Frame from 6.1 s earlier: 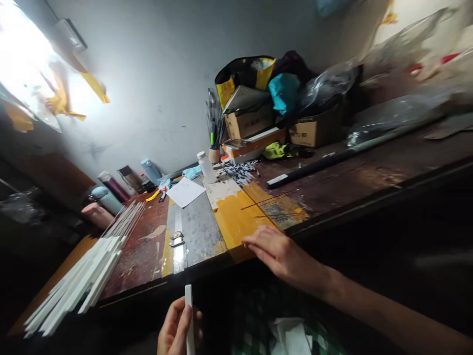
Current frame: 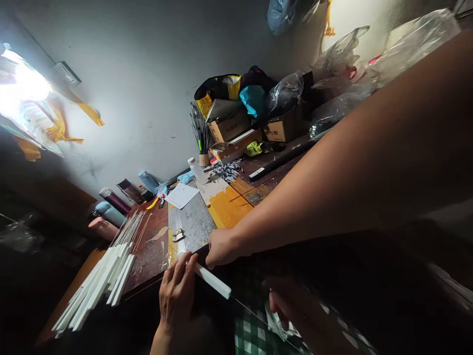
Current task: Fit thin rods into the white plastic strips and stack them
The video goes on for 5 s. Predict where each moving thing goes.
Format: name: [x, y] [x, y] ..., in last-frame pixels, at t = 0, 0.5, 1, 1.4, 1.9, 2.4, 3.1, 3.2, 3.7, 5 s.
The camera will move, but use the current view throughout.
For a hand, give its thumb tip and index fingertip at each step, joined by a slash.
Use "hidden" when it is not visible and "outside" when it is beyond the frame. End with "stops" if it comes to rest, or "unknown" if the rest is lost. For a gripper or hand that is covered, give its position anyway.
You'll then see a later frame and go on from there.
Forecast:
white plastic strip with thin rod: [209, 278] [163, 313] [133, 345] [161, 305] [183, 303] [189, 295] [190, 285] [189, 284] [189, 288] hidden
left hand: [188, 269]/[195, 255] [170, 327]/[171, 313] [136, 328]/[137, 302] [161, 286]/[159, 280] [182, 276]/[186, 274] [187, 271]/[190, 273] [188, 266]/[190, 267] [188, 265]/[190, 266] [187, 270]/[188, 267] unknown

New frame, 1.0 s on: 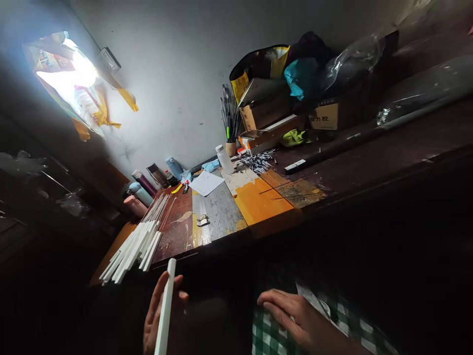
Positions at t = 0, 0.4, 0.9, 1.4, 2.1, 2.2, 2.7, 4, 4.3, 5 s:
white plastic strip with thin rod: [166, 308] [189, 280] [210, 283] [216, 277] [216, 269] [216, 267] [215, 271] hidden hidden [249, 284]
left hand: [168, 294]/[167, 273] [189, 263]/[187, 258] [210, 259]/[213, 257] [215, 255]/[216, 257] [215, 250]/[216, 252] [215, 249]/[216, 251] [214, 254]/[214, 251] unknown
right hand: [266, 304]/[259, 314] [247, 273]/[240, 276] [227, 251]/[224, 253] [215, 237]/[208, 237] [217, 237]/[207, 235] [217, 238]/[207, 236] [220, 228]/[213, 226] [310, 196]/[305, 200] [300, 193]/[298, 198] [284, 234]/[276, 238]

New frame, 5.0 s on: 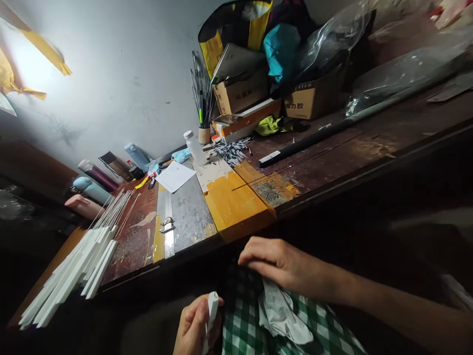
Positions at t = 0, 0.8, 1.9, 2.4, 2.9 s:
white plastic strip with thin rod: [211, 312] [208, 297] [195, 333] outside outside
left hand: [205, 298]/[220, 304] [215, 305]/[208, 300] outside outside/[133, 350] [148, 351]/[154, 332]
right hand: [251, 250]/[243, 255] [247, 292]/[246, 294] outside unknown

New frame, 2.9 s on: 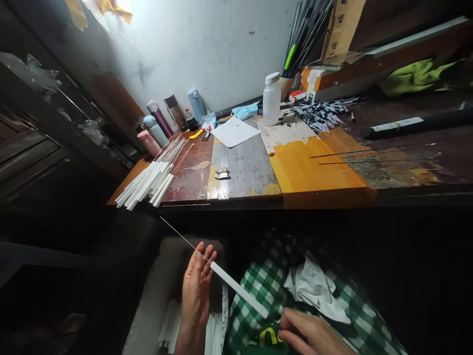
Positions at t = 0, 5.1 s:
white plastic strip with thin rod: [239, 289] [446, 250]
left hand: [201, 253]/[203, 245] [422, 216]/[404, 222]

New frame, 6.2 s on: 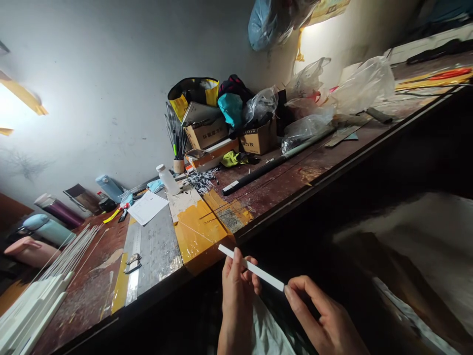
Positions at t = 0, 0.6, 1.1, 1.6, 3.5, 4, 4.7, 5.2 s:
white plastic strip with thin rod: [251, 267] [246, 264] [248, 271] [247, 268] [248, 284] [239, 291] [249, 319] [256, 315]
left hand: [237, 247]/[242, 258] [236, 249]/[238, 253] [237, 252]/[242, 262] [238, 249]/[241, 258] [237, 266]/[240, 262] [230, 272]/[232, 265] [247, 297]/[261, 305] [257, 319]/[263, 318]

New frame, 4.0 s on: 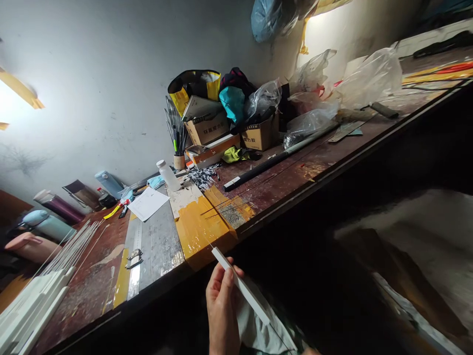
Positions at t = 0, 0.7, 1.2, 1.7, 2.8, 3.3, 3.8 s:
white plastic strip with thin rod: [241, 286] [252, 314] [259, 310] [241, 298] [249, 268] [249, 267] [246, 263]
left hand: [232, 268]/[234, 261] [250, 292]/[263, 300] [260, 314]/[265, 312] [243, 292]/[243, 286] [236, 255]/[239, 258] [236, 254]/[239, 257] [235, 247]/[239, 249]

